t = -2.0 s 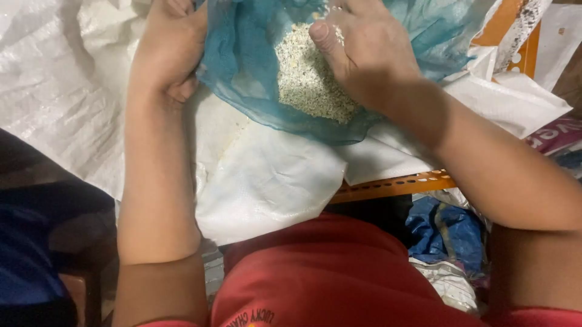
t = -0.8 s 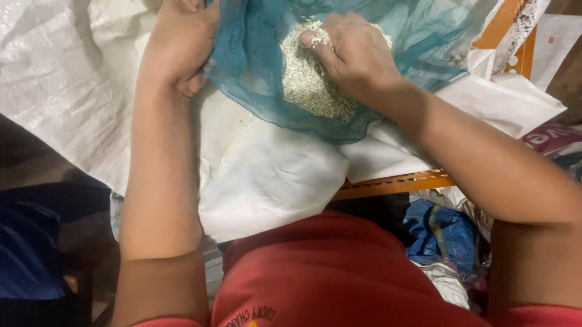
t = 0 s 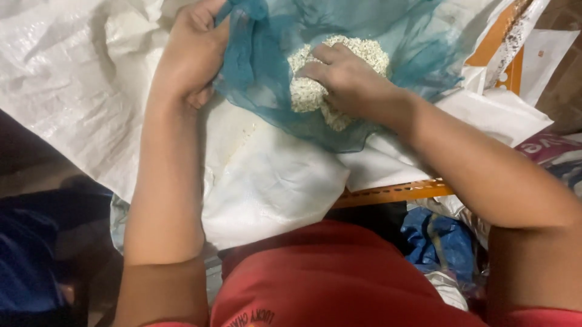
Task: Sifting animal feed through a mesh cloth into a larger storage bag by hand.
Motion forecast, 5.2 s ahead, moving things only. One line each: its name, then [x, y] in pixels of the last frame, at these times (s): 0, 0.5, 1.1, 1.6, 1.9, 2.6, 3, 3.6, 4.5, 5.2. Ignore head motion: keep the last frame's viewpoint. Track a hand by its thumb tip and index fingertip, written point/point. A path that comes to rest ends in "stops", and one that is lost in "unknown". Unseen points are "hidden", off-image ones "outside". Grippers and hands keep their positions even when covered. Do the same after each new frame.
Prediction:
teal mesh cloth: [323, 64] [320, 66] [319, 67] [313, 71] [315, 71] [320, 68] [320, 66] [323, 66] stops
pile of pale feed grains: [335, 77] [329, 88] [333, 86] [324, 88] [321, 88] [325, 89] [338, 78] [327, 88] [327, 91] [334, 91]
right hand: [334, 88]/[298, 82] [299, 73]/[329, 80] [356, 121]/[332, 61] [335, 83]/[344, 78] [322, 101]/[307, 66] [315, 71]/[340, 62] [316, 111]/[281, 102] [340, 66]/[343, 60] [322, 70]/[346, 82] [326, 107]/[305, 102]

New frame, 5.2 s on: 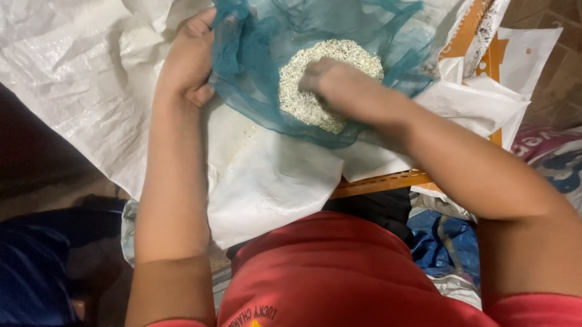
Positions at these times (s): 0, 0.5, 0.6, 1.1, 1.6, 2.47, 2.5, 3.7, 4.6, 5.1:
right hand: [321, 99]/[301, 96] [315, 87]/[308, 44] [360, 97]/[301, 60] [341, 86]/[318, 80] [328, 66]/[310, 45] [338, 86]/[301, 86] [340, 82]/[301, 79] [348, 58]/[338, 66] [319, 87]/[300, 80] [310, 64]/[329, 63]

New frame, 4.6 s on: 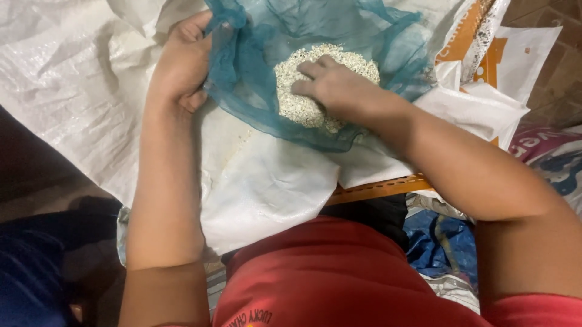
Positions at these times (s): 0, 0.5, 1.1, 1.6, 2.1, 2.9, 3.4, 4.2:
pile of pale feed grains: [325, 84] [315, 91] [325, 82] [315, 89] [320, 89] stops
left hand: [236, 21]/[247, 21] [238, 20]/[247, 22] [239, 23]/[246, 21] [237, 23]/[245, 22] [235, 22]/[245, 20] [232, 25]/[235, 36] [230, 46]/[232, 53] [237, 18]/[244, 23]
right hand: [315, 91]/[296, 84] [305, 68]/[326, 66] [318, 93]/[289, 96] [322, 72]/[320, 67] [335, 86]/[304, 82] [322, 97]/[277, 89] [322, 75]/[291, 68] [363, 91]/[297, 71]

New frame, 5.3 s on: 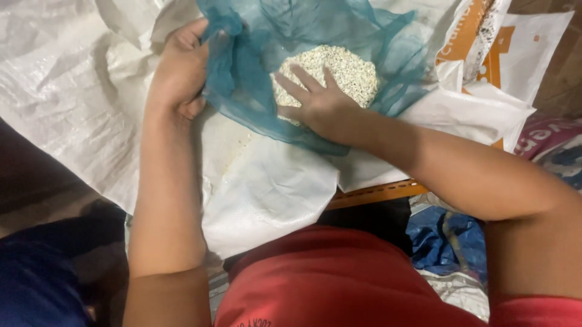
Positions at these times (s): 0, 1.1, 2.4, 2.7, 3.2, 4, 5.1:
pile of pale feed grains: [326, 84] [325, 90] [324, 86] [315, 93] [324, 81] [315, 92] [313, 91]
right hand: [316, 109]/[282, 111] [371, 94]/[307, 75] [294, 99]/[292, 102] [322, 74]/[314, 71] [306, 108]/[288, 113] [312, 78]/[309, 79] [300, 78]/[325, 84]

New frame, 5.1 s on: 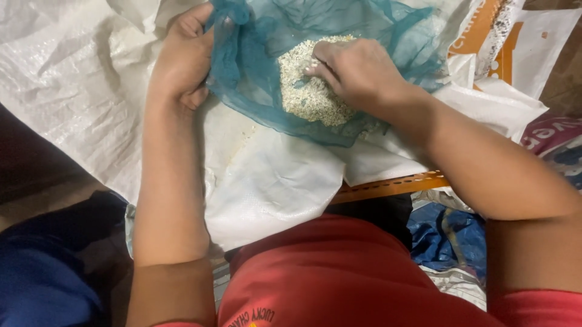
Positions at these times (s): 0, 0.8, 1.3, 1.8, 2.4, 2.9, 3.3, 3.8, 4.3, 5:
teal mesh cloth: [316, 62] [317, 60] [318, 60] [317, 59] [320, 55] [316, 52] [315, 52] [319, 47] [315, 49] [313, 50]
pile of pale feed grains: [320, 83] [321, 86] [329, 81] [321, 84] [334, 76] [319, 88] [320, 88] [335, 76] [321, 87] [322, 83]
left hand: [238, 17]/[245, 19] [237, 14]/[249, 16] [239, 17]/[248, 17] [235, 16]/[246, 16] [243, 15]/[251, 15] [241, 18]/[250, 17] [237, 15]/[248, 17] [239, 12]/[248, 15] [235, 13]/[249, 6] [238, 10]/[251, 12]
right hand: [307, 70]/[332, 76] [334, 60]/[322, 62] [369, 97]/[302, 62] [338, 60]/[322, 51] [343, 93]/[282, 81] [334, 48]/[321, 60] [308, 55]/[319, 41] [305, 87]/[294, 76] [311, 56]/[329, 63] [348, 89]/[323, 75]

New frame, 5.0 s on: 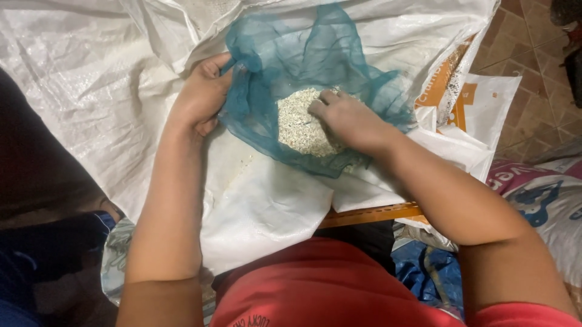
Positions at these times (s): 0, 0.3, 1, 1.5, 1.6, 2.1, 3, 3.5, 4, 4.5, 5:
teal mesh cloth: [309, 94] [309, 93] [311, 95] [312, 94] [312, 94] [311, 94] [312, 94] [311, 90] [309, 94] [303, 95] [297, 95]
pile of pale feed grains: [314, 122] [312, 123] [323, 118] [315, 123] [315, 123] [324, 117] [314, 123] [324, 112] [321, 116] [311, 123] [311, 124]
right hand: [336, 128]/[314, 115] [327, 102]/[325, 111] [330, 136]/[278, 127] [324, 112]/[305, 105] [311, 104]/[323, 103] [332, 130]/[280, 123] [309, 113]/[317, 109] [302, 139]/[284, 133] [318, 128]/[303, 133] [325, 151]/[296, 101] [332, 106]/[313, 95]

